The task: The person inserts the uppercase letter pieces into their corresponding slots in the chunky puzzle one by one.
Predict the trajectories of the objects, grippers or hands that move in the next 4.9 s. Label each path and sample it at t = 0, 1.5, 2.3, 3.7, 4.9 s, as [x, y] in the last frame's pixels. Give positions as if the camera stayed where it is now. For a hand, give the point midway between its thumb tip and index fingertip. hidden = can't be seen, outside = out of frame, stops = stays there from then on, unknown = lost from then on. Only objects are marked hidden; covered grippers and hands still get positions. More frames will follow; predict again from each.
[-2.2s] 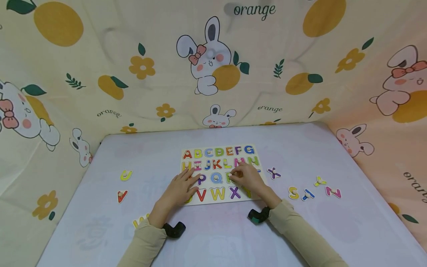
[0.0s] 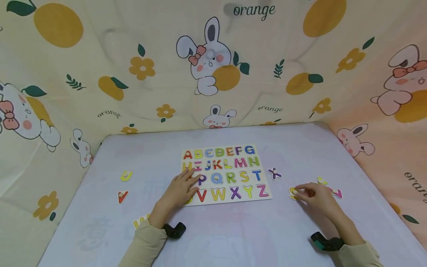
yellow letter S piece: [294, 194] [268, 178] [244, 177] stops
right hand: [298, 193] [274, 178] [249, 176] [274, 177] [313, 197]

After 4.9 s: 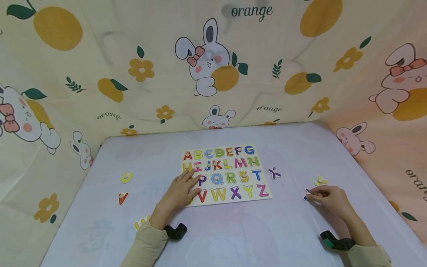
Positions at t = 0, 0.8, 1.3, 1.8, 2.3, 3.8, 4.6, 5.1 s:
blue letter T piece: [308, 195] [293, 186] [276, 179] [264, 176] [256, 175] stops
right hand: [313, 196] [299, 186] [282, 179] [269, 175] [261, 174] [259, 173] [255, 178] [256, 181]

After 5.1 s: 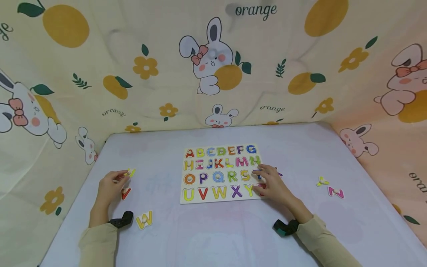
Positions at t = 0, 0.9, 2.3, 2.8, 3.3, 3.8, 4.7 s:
yellow letter U piece: [130, 174] [130, 174] [166, 180] [188, 195] stops
left hand: [132, 175] [132, 173] [169, 180] [189, 193] [192, 195] [184, 192] [130, 185]

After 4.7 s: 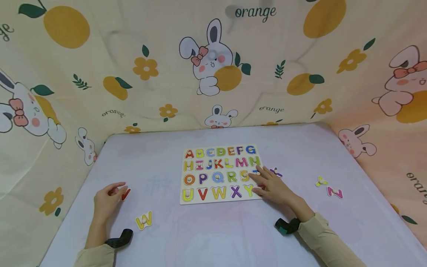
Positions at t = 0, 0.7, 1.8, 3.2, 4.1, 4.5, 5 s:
red letter V piece: [125, 194] [125, 195] [133, 191] [183, 190] [203, 194] stops
left hand: [130, 186] [128, 191] [135, 189] [186, 188] [205, 194] stops

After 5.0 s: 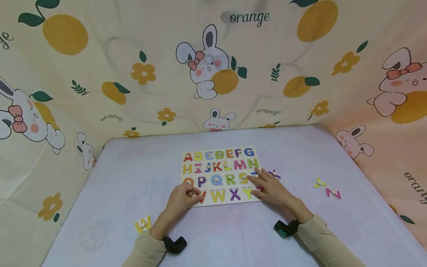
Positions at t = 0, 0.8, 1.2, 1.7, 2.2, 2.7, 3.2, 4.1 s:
yellow letter W piece: [143, 225] [143, 225] [143, 225] [143, 225] [143, 225] [144, 225] [144, 225] [163, 206]
left hand: [206, 196] [181, 195] [162, 197] [148, 205] [144, 216] [146, 222] [147, 225] [167, 206]

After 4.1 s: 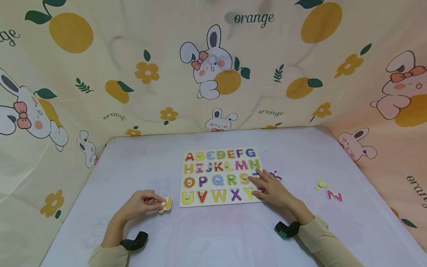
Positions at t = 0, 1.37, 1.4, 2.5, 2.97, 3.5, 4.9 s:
yellow letter W piece: [165, 205] [211, 193] [212, 193] [219, 195] stops
left hand: [168, 205] [214, 193] [215, 193] [224, 197] [223, 196] [210, 189] [211, 184]

